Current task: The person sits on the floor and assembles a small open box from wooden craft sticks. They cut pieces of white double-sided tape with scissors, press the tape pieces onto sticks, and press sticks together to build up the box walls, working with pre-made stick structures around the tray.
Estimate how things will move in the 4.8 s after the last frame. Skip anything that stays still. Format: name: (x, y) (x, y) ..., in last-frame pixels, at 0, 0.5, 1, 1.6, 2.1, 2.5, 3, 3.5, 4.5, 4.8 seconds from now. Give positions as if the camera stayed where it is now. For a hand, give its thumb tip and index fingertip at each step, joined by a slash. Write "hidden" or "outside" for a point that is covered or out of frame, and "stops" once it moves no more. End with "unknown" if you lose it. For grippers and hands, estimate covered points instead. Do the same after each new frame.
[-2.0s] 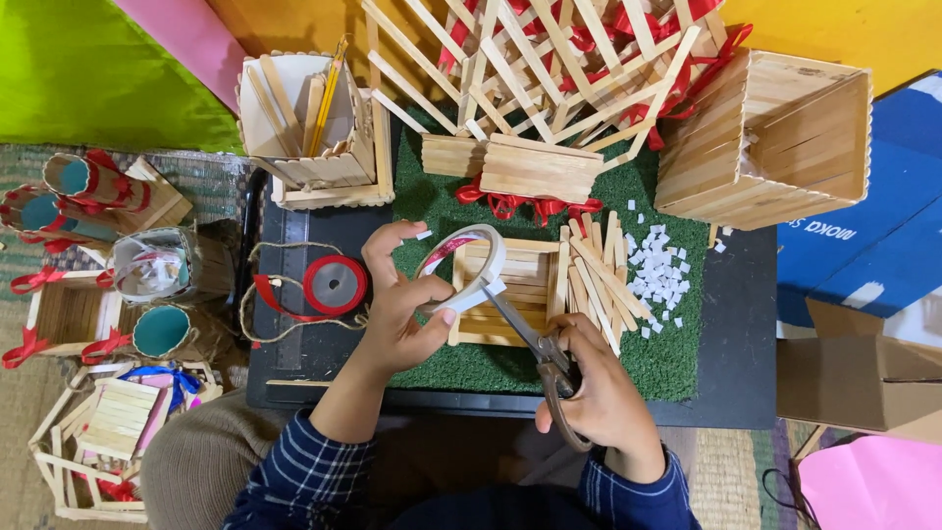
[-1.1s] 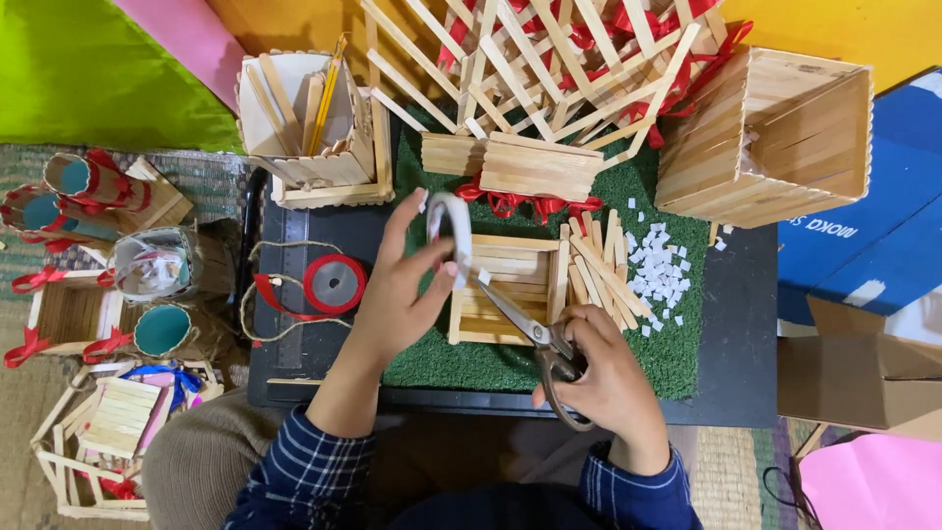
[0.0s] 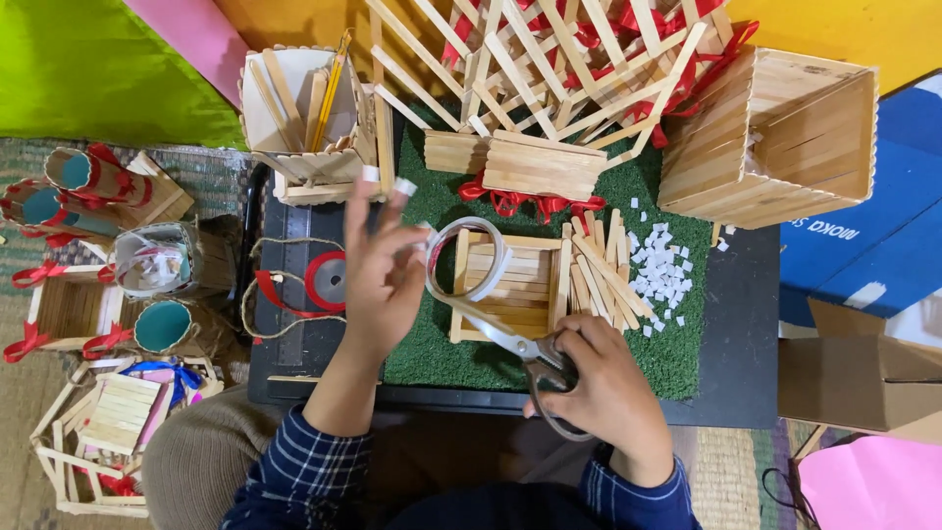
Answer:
white double-sided tape roll: (467, 261) (467, 239) (479, 256) (473, 249) (487, 247) (487, 247) (481, 249) (478, 247) (474, 252) (485, 246)
metal scissors: (528, 349) (561, 325) (554, 334) (572, 321) (537, 331) (531, 331) (571, 316) (570, 320) (585, 311) (543, 320)
left hand: (426, 253)/(430, 236) (470, 282)/(463, 274) (476, 294)/(475, 286) (472, 281)/(465, 282) (440, 275)/(403, 187) (458, 274)/(413, 190) (494, 297)/(480, 273) (474, 288)/(467, 281) (481, 287)/(473, 281) (454, 269)/(431, 188)
right hand: (521, 414)/(556, 357) (543, 379)/(570, 340) (524, 414)/(564, 340) (535, 384)/(578, 337) (537, 373)/(559, 338) (536, 372)/(556, 336) (548, 369)/(594, 332) (530, 404)/(573, 323) (541, 369)/(595, 328) (532, 363)/(563, 331)

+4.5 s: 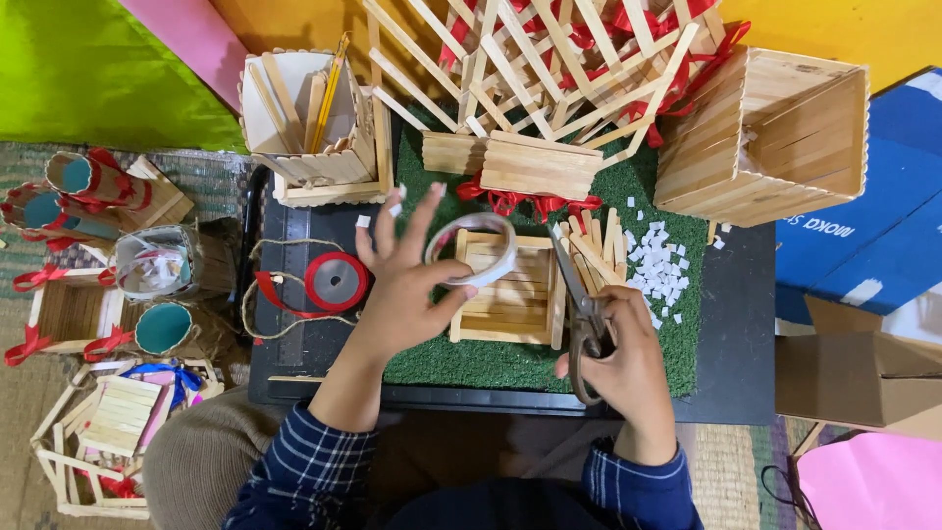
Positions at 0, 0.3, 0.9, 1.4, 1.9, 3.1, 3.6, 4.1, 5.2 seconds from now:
white double-sided tape roll: (471, 250) (482, 244) (482, 244) (470, 247) (475, 253) (450, 241) (455, 244) (468, 251) (470, 250)
metal scissors: (583, 308) (541, 317) (522, 328) (576, 306) (563, 322) (556, 327) (550, 323) (552, 308) (515, 329)
left hand: (479, 285)/(470, 279) (451, 267)/(428, 187) (457, 263)/(441, 201) (481, 278)/(470, 273) (475, 299)/(467, 293) (459, 278)/(453, 270) (469, 279)/(460, 279) (473, 267)/(466, 234) (445, 257)/(447, 210)
right hand: (539, 366)/(593, 325) (531, 360)/(561, 328) (526, 369)/(551, 331) (532, 369)/(585, 322) (528, 412)/(564, 328) (518, 415)/(561, 331) (519, 408)/(561, 338) (518, 374)/(567, 328) (524, 377)/(546, 335)

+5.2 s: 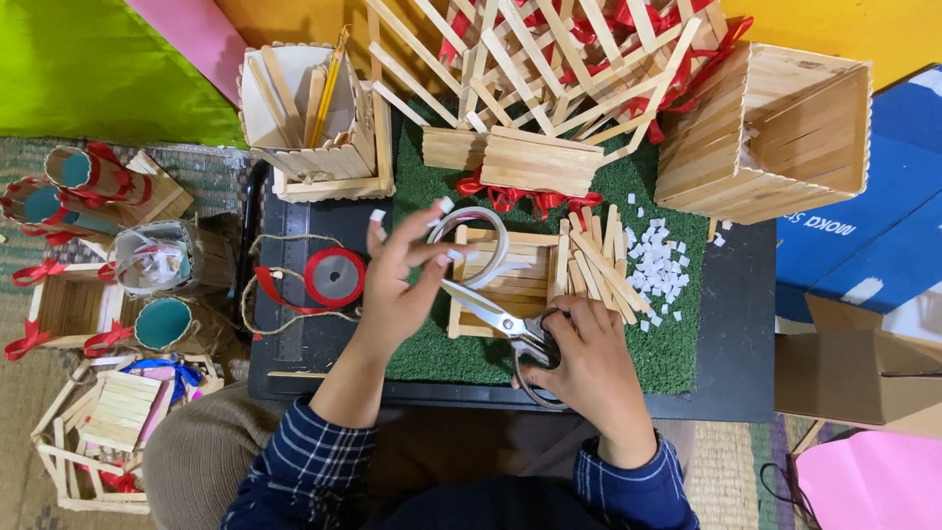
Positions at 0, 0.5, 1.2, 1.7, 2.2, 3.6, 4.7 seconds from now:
metal scissors: (514, 327) (588, 300) (545, 320) (584, 308) (540, 309) (560, 303) (544, 311)
left hand: (444, 254)/(446, 207) (471, 269)/(466, 275) (470, 275)/(463, 278) (468, 273)/(464, 275) (471, 263)/(465, 270) (481, 282)/(468, 275) (455, 268)/(453, 270)
right hand: (523, 374)/(545, 333) (538, 365)/(593, 319) (516, 412)/(563, 334) (537, 372)/(582, 320) (527, 361)/(564, 325) (538, 346)/(580, 317) (515, 403)/(557, 326)

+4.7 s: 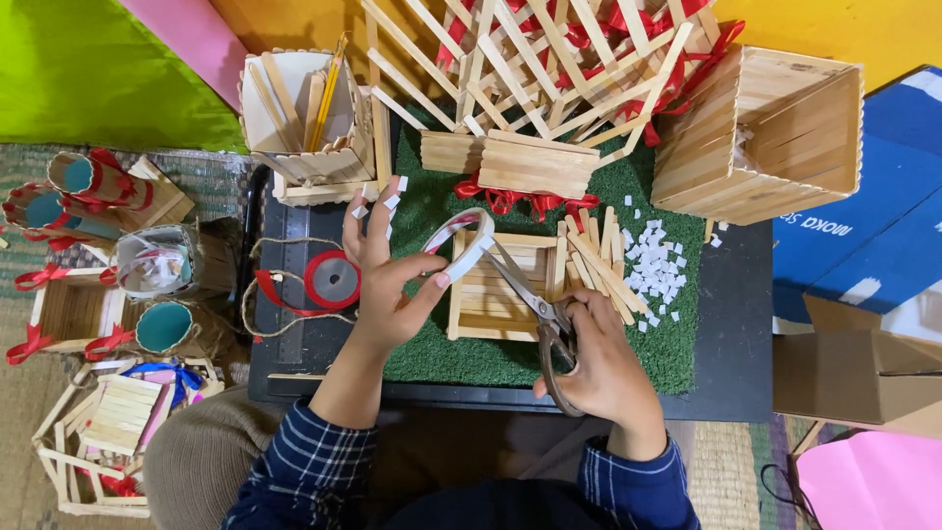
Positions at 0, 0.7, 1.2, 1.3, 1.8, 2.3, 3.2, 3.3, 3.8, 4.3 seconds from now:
metal scissors: (545, 312) (543, 323) (552, 348) (564, 329) (545, 323) (544, 316) (569, 300) (552, 309) (519, 322) (516, 321)
left hand: (456, 269)/(454, 271) (455, 275)/(456, 278) (450, 267)/(446, 268) (449, 270)/(447, 264) (458, 277)/(455, 280) (460, 271)/(458, 278) (468, 265)/(451, 213) (419, 258)/(402, 180) (451, 278)/(404, 197) (449, 269)/(395, 204)
right hand: (515, 404)/(557, 327) (515, 419)/(554, 332) (526, 442)/(560, 360) (525, 422)/(564, 341) (519, 423)/(556, 341) (520, 388)/(563, 338) (561, 341)/(587, 320) (547, 345)/(572, 322) (524, 351)/(549, 325) (526, 352)/(546, 325)

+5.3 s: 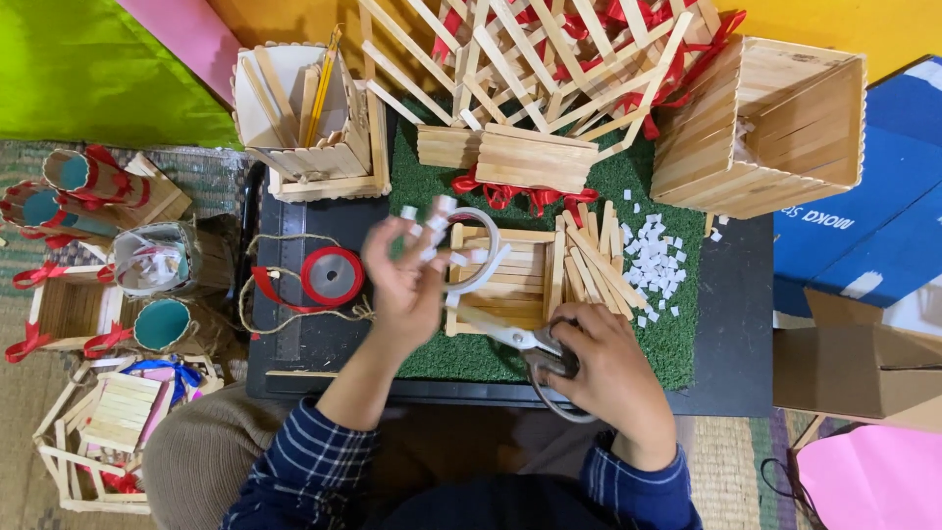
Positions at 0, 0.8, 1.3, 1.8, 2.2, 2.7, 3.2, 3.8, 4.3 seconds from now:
metal scissors: (523, 340) (525, 325) (521, 324) (518, 332) (521, 331) (576, 308) (544, 319) (540, 320) (546, 310)
left hand: (438, 263)/(396, 217) (451, 275)/(404, 196) (453, 273)/(414, 204) (450, 281)/(444, 250) (436, 266)/(426, 242) (458, 267)/(452, 269) (466, 286)/(458, 282) (465, 284)/(462, 287) (435, 257)/(428, 187)
right hand: (546, 375)/(550, 341) (537, 353)/(553, 331) (535, 353)/(549, 329) (510, 395)/(545, 339) (507, 395)/(553, 331) (530, 376)/(586, 319) (513, 403)/(557, 326) (513, 384)/(557, 339) (535, 353)/(568, 322)

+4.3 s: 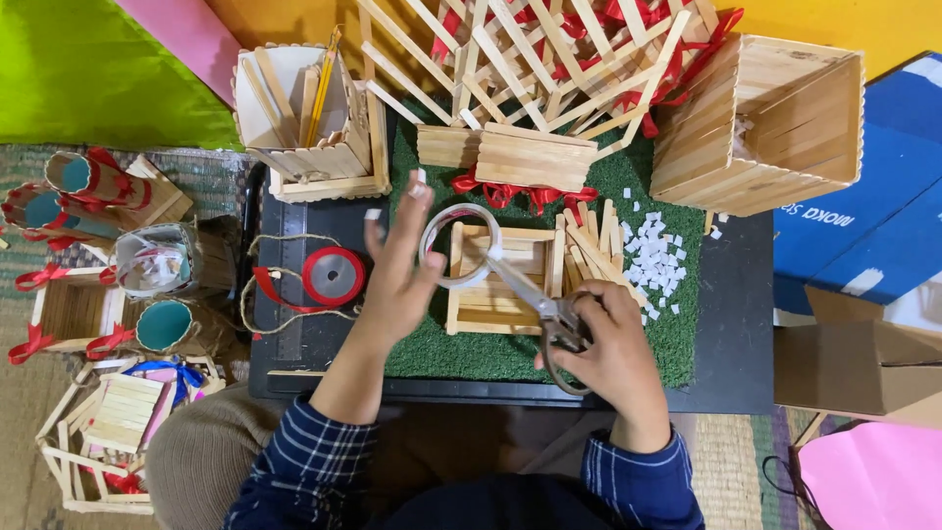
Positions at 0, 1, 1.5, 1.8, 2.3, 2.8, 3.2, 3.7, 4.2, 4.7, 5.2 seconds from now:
white double-sided tape roll: (459, 244) (459, 244) (459, 244) (443, 232) (494, 284) (505, 299) (507, 324) (476, 267) (432, 244) (444, 253) (454, 261)
metal scissors: (548, 308) (511, 324) (571, 296) (611, 316) (560, 312) (564, 337) (593, 360) (591, 376) (564, 328) (560, 321) (555, 328)
left hand: (437, 254)/(430, 184) (443, 279)/(438, 215) (478, 275)/(468, 253) (460, 256)/(450, 260) (505, 329)/(500, 320) (502, 322)/(488, 313) (500, 347)/(488, 339) (493, 314)/(491, 304) (435, 285)/(436, 280) (447, 296)/(446, 287) (456, 304)/(450, 295)
right hand: (536, 350)/(569, 319) (522, 365)/(542, 326) (567, 329)/(597, 309) (557, 326)/(605, 306) (540, 317)/(556, 317) (551, 327)/(566, 338) (568, 361)/(587, 345) (563, 351)/(588, 354) (522, 385)/(570, 347) (527, 387)/(562, 327) (526, 401)/(550, 341)

